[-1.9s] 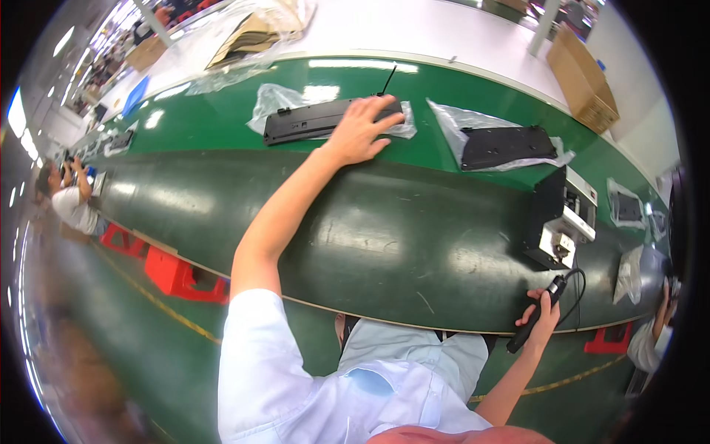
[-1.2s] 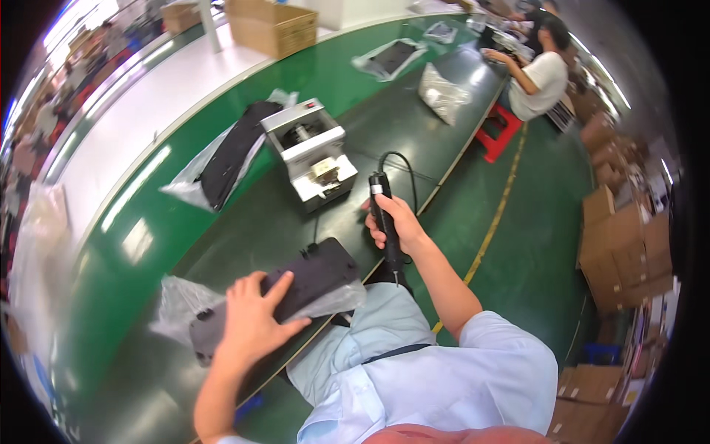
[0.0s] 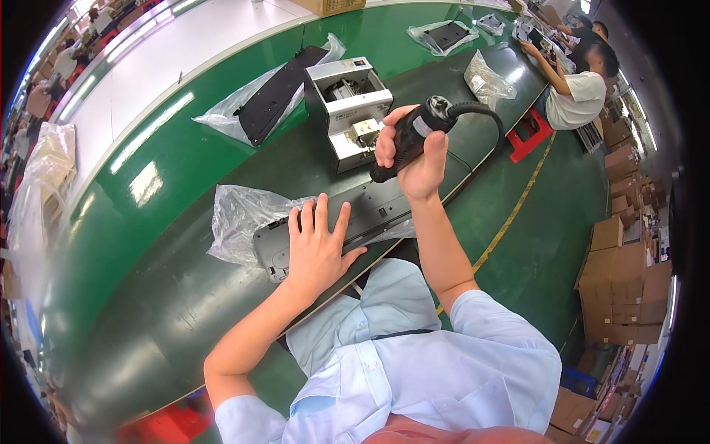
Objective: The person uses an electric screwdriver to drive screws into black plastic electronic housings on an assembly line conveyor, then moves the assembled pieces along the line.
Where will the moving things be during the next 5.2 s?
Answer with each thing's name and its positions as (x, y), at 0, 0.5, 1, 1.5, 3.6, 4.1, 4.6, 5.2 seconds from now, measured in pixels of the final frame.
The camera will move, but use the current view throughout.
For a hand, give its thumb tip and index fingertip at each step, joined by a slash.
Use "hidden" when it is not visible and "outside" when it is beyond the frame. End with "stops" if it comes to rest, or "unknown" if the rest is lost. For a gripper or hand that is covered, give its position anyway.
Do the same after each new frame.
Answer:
black electric screwdriver: (410, 138) (385, 144) (411, 115) (405, 106) (419, 119) (425, 118) (440, 145) (442, 165)
right hand: (446, 134)/(388, 120) (410, 125)/(369, 128) (453, 114)/(389, 95) (431, 94)/(386, 92) (436, 106)/(404, 112) (447, 112)/(400, 106) (471, 147)/(419, 127) (466, 163)/(425, 156)

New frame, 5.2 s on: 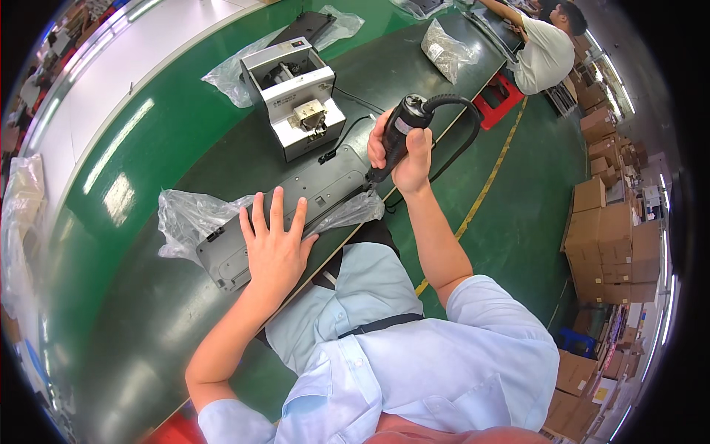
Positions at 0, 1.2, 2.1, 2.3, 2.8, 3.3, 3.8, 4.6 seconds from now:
black electric screwdriver: (395, 139) (323, 120) (350, 102) (331, 160) (315, 173) (336, 82) (249, 163) (342, 83)
black plastic housing on clear bag: (286, 216) (326, 192) (320, 195) (318, 199) (318, 198) (316, 201) (315, 194) (320, 203)
left hand: (310, 238)/(302, 201) (304, 243)/(283, 204) (306, 242)/(273, 205) (305, 243)/(273, 205) (304, 244)/(273, 207) (306, 245)/(273, 218) (308, 248)/(281, 224) (308, 248)/(277, 216)
right hand: (421, 134)/(377, 132) (344, 112)/(301, 116) (377, 97)/(326, 93) (366, 163)/(311, 149) (334, 183)/(296, 174) (360, 62)/(317, 69) (262, 156)/(237, 158) (371, 70)/(326, 71)

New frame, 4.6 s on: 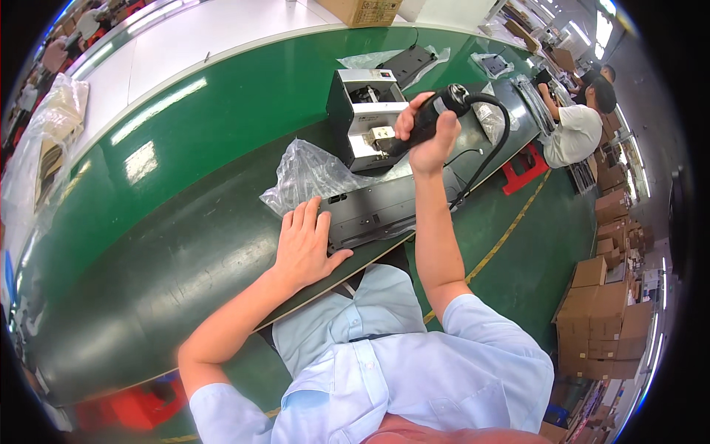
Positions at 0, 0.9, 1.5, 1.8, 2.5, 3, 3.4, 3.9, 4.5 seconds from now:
black electric screwdriver: (427, 120) (370, 216) (447, 189) (461, 210) (420, 212) stops
black plastic housing on clear bag: (383, 211) (378, 206) (358, 223) (305, 227) (213, 214) (185, 145) (181, 137) stops
left hand: (345, 254)/(327, 217) (345, 254)/(331, 206) (337, 254)/(323, 205) (278, 272)/(259, 220) (242, 229)/(235, 179) (232, 150)/(220, 127) (345, 229)/(349, 224) (339, 219)/(342, 216) (124, 236)/(124, 234)
right hand: (455, 118)/(414, 106) (399, 230)/(348, 211) (496, 186)/(438, 171) (473, 184)/(452, 186) (422, 192)/(411, 195) (421, 188)/(410, 194) (417, 185)/(411, 187) stops

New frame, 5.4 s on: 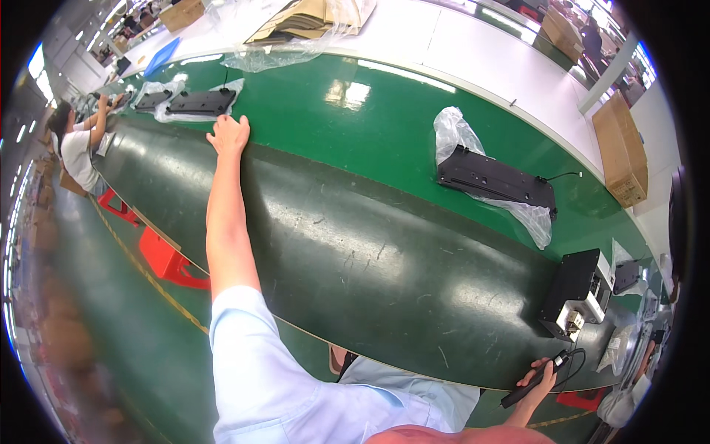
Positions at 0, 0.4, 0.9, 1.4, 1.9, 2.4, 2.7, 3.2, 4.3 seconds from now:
black electric screwdriver: (535, 380) (533, 378) (533, 376) (536, 377) (592, 410) (603, 348) (582, 347) (591, 357) (574, 374)
black plastic housing on clear bag: (202, 103) (271, 113) (420, 151) (573, 389) (554, 395) (549, 382) (544, 375) (544, 376) hidden
left hand: (244, 118)/(230, 118) (349, 143)/(335, 126) (409, 163)/(414, 116) (472, 337)/(512, 293) (493, 373)/(524, 345) stops
right hand: (553, 361)/(546, 360) (550, 362)/(543, 360) (548, 363)/(541, 360) (555, 368)/(544, 360) (594, 428)/(618, 386) (612, 365)/(607, 325) (593, 363)/(582, 325) (596, 378)/(593, 334) (581, 396)/(572, 355)

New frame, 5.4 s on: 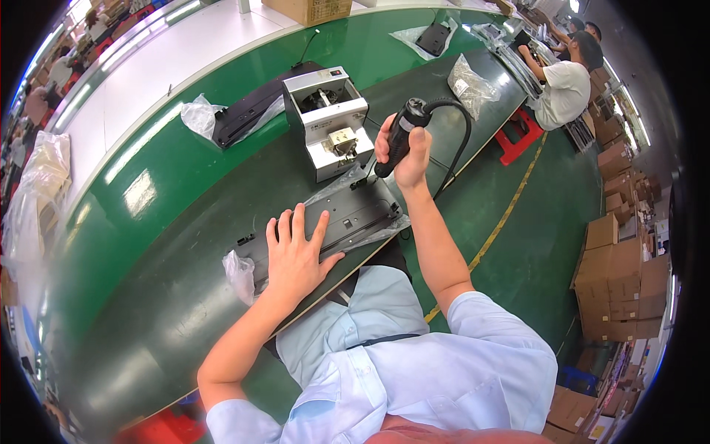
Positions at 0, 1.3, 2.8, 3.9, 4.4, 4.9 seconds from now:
black electric screwdriver: (399, 137) (432, 176) (345, 152) (370, 180) (361, 198) (382, 118)
black plastic housing on clear bag: hidden (320, 232) (346, 218) (354, 216) stops
right hand: (422, 129)/(385, 128) (461, 178)/(416, 168) (370, 147)/(329, 145) (406, 178)/(352, 165) (394, 208)/(339, 206) (416, 122)/(366, 103)

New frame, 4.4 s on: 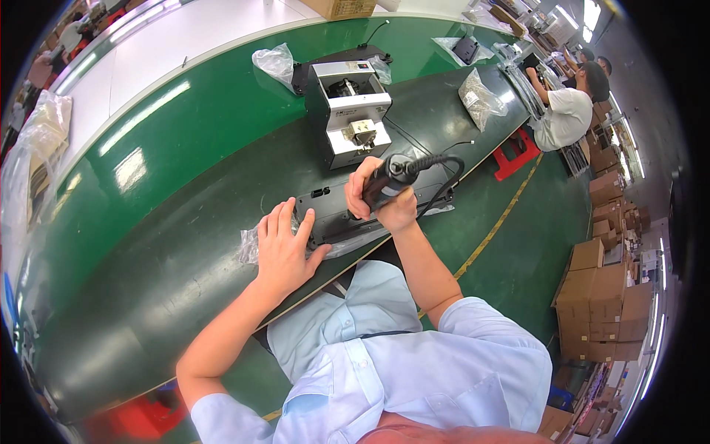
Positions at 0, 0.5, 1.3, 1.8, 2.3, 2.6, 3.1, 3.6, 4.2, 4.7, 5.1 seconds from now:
black electric screwdriver: (383, 184) (410, 111) (307, 153) (360, 136) (406, 130) (367, 201) (334, 211) (465, 194) (463, 202) (402, 196) (404, 198)
black plastic housing on clear bag: (366, 206) (367, 204) (368, 205) (366, 203) (367, 203) (369, 203) (370, 206) (369, 210) (343, 236) (192, 165) (210, 132)
left hand: (322, 249)/(311, 213) (323, 248)/(306, 215) (325, 249)/(304, 218) (325, 248)/(306, 219) (326, 250)/(308, 215) (325, 252)/(306, 217) (326, 251)/(308, 213) (335, 255)/(313, 220) (350, 264)/(344, 216) (198, 194)/(184, 153) (247, 163)/(239, 141)
right hand: (418, 195)/(357, 191) (445, 118)/(395, 96) (331, 148)/(289, 155) (393, 143)/(333, 126) (439, 132)/(386, 116) (401, 210)/(335, 196) (361, 225)/(311, 220) (500, 177)/(455, 177) (494, 185)/(459, 184) (396, 179)/(395, 176) (399, 180)/(398, 182)

